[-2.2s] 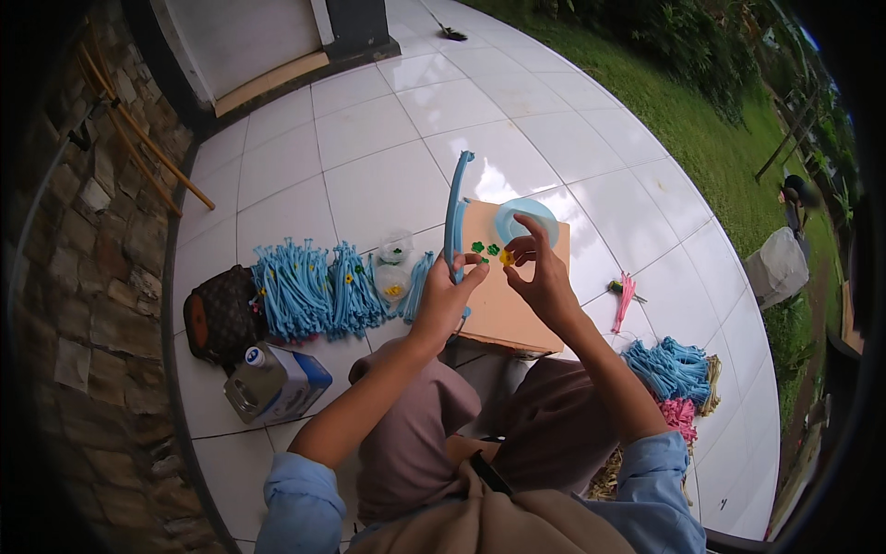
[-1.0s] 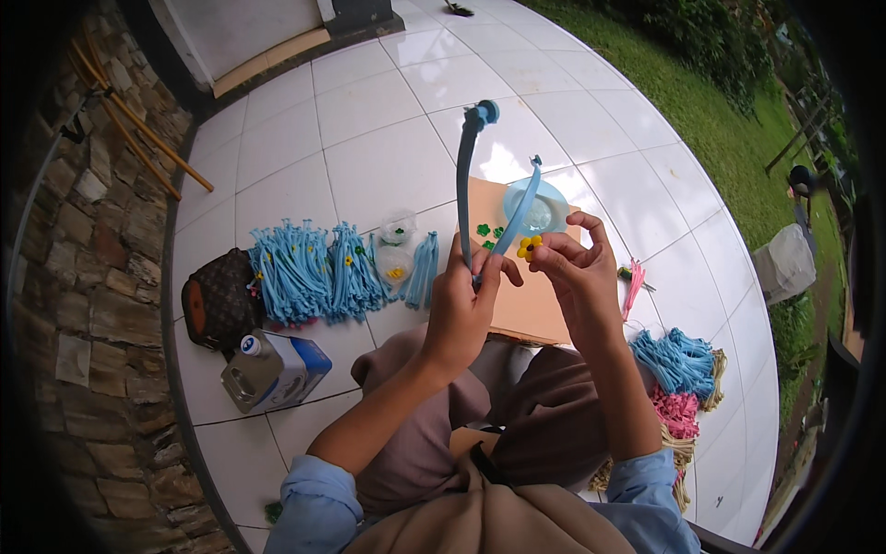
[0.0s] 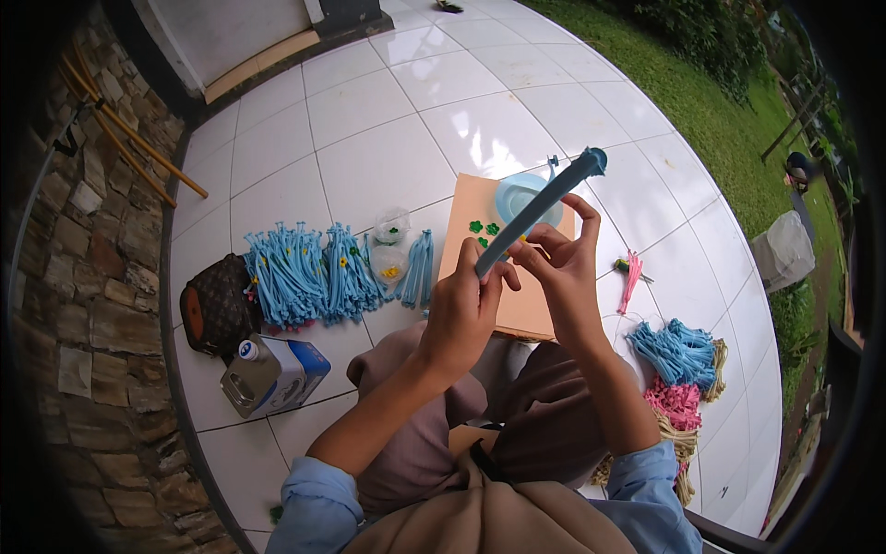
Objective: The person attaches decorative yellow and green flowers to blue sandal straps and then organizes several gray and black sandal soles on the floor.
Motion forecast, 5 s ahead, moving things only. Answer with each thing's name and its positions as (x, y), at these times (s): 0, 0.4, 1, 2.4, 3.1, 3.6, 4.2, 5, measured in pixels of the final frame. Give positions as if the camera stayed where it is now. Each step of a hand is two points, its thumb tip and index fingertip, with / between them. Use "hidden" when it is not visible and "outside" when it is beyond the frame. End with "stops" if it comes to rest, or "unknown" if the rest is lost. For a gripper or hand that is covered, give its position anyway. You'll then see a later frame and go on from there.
blue sandal strap pair: (505, 238) (495, 231) (441, 207) (448, 261) (437, 260) (429, 258) (438, 260) (448, 269)
yellow flower: (522, 241) (501, 236) (399, 182) (456, 339) (439, 341) hidden hidden (457, 343)
green flower: (482, 242) (482, 242) (482, 242) (482, 242) (483, 246) (483, 259) (489, 254) (497, 260)
left hand: (499, 264)/(491, 262) (497, 260)/(486, 263) (377, 191)/(345, 183) (434, 213)/(451, 238) (429, 225)/(450, 241) (434, 224)/(444, 241) (433, 224)/(448, 243) (484, 251)/(459, 256)
right hand: (516, 236)/(557, 199) (511, 226)/(549, 194) (459, 238)/(485, 180) (536, 250)/(532, 214) (494, 247)/(477, 234) (500, 226)/(495, 187) (492, 255)/(483, 231) (505, 278)/(501, 234)

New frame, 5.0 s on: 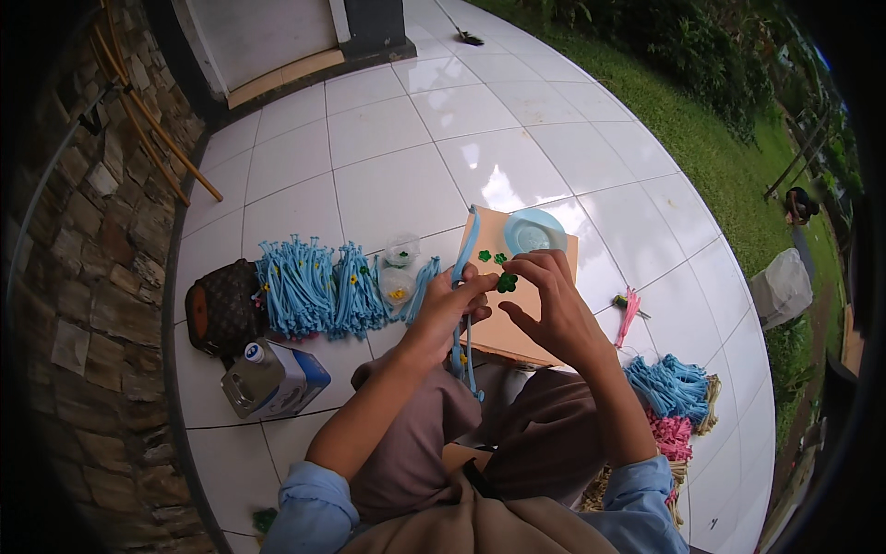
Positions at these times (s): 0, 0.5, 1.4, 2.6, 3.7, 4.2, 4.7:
blue sandal strap pair: (460, 291) (493, 264) (513, 269) (330, 227) hidden hidden hidden
blue sandal strap pair: hidden hidden hidden hidden hidden (430, 293) (412, 284)
green flower: (507, 283) (547, 253) (525, 258) hidden hidden hidden hidden
left hand: (493, 276)/(470, 279) (482, 259)/(486, 298) (504, 277)/(515, 307) (314, 189)/(292, 175) (409, 322)/(406, 310) (420, 309)/(422, 306) (415, 263)/(415, 257)
right hand: (511, 302)/(511, 261) (552, 260)/(577, 229) (531, 265)/(563, 234) (421, 202)/(440, 189) (425, 327)/(433, 311) (425, 309)/(441, 298) (414, 259)/(422, 236)

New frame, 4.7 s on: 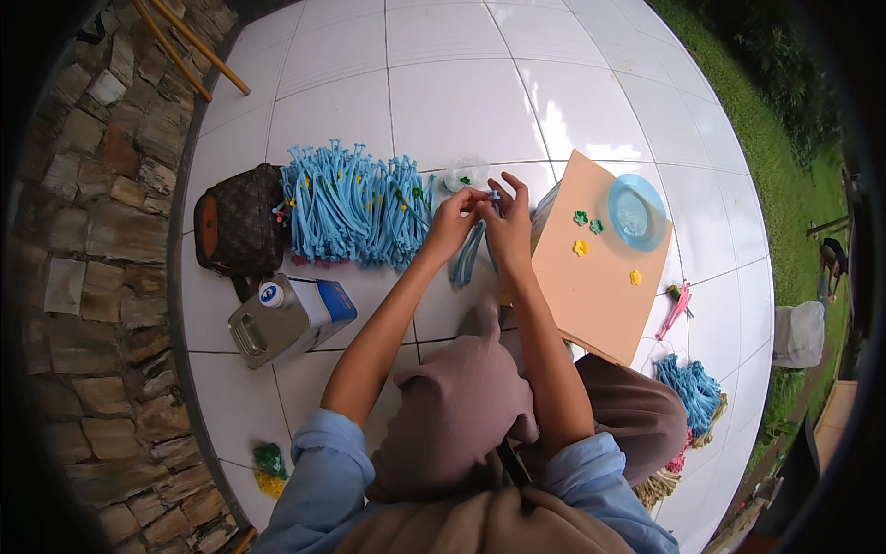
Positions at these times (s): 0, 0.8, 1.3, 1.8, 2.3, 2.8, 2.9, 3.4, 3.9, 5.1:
blue sandal strap pair: (478, 229) (583, 151) (662, 288) (618, 302) (623, 269) (548, 248) (556, 236) (547, 238) (574, 250) (637, 264)
yellow flower: (580, 248) (580, 248) (580, 248) (580, 248) (580, 248) (580, 248) (580, 248) (587, 240) (633, 294) (647, 265)
left hand: (485, 202)/(484, 195) (578, 171)/(567, 139) (627, 281)/(618, 272) (629, 303)/(604, 307) (607, 290)/(598, 281) (565, 233)/(539, 251) (565, 233)/(539, 251) (579, 240)/(544, 258) (614, 263)/(569, 270) (630, 292)/(620, 282)
right hand: (489, 201)/(503, 174) (690, 161)/(688, 117) (751, 307)/(800, 275) (709, 288)/(724, 235) (687, 272)/(741, 228) (586, 254)/(584, 231) (572, 251)/(572, 228) (583, 254)/(603, 206) (626, 303)/(658, 292) (661, 277)/(678, 230)

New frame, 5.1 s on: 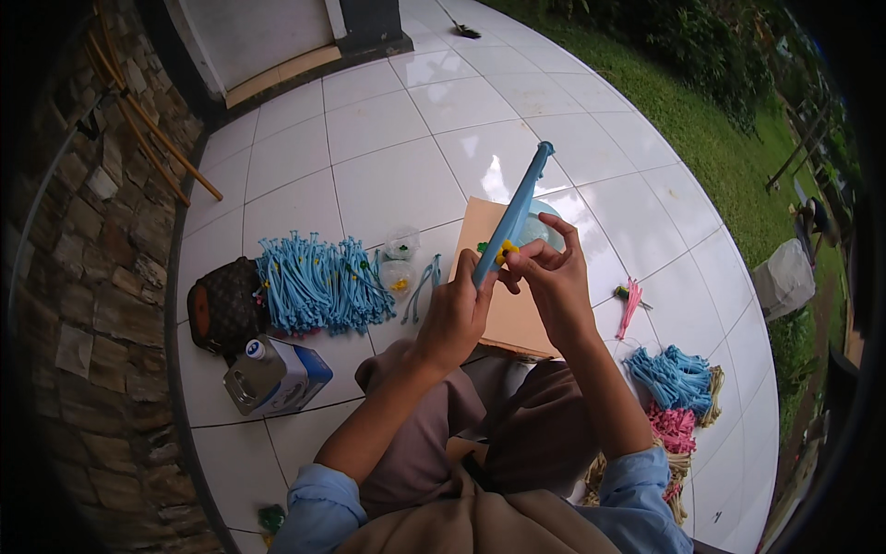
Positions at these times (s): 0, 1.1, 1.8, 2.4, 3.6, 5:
blue sandal strap pair: (491, 252) (464, 254) (452, 178) (515, 263) (420, 250) (441, 275)
yellow flower: (507, 252) (493, 221) (394, 188) (565, 339) hidden hidden
left hand: (492, 274)/(483, 269) (464, 258)/(454, 241) (361, 184)/(364, 189) (482, 271)/(484, 228) (399, 190)/(416, 217) (445, 235)/(446, 256)
right hand: (511, 254)/(537, 220) (524, 220)/(545, 189) (494, 212)/(541, 157) (525, 252)/(512, 216) (541, 263)/(541, 214) (505, 262)/(495, 232)

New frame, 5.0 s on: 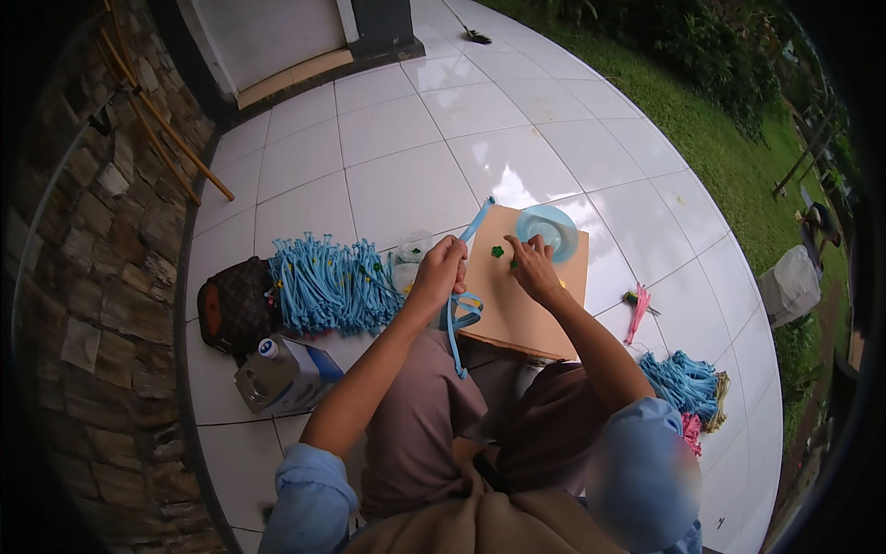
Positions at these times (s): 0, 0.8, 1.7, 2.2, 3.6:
blue sandal strap pair: (457, 277) (461, 263) (489, 251) (495, 251) (458, 260)
green flower: hidden (500, 258) (499, 237) (504, 231) (458, 226)
left hand: (462, 238)/(463, 259) (495, 251)/(474, 253) (488, 237)/(496, 255) (493, 241)/(499, 257) (431, 225)/(415, 197)
right hand: (517, 266)/(508, 236) (501, 268)/(504, 216) (508, 236)/(536, 197) (511, 231)/(541, 196) (535, 179)/(536, 160)

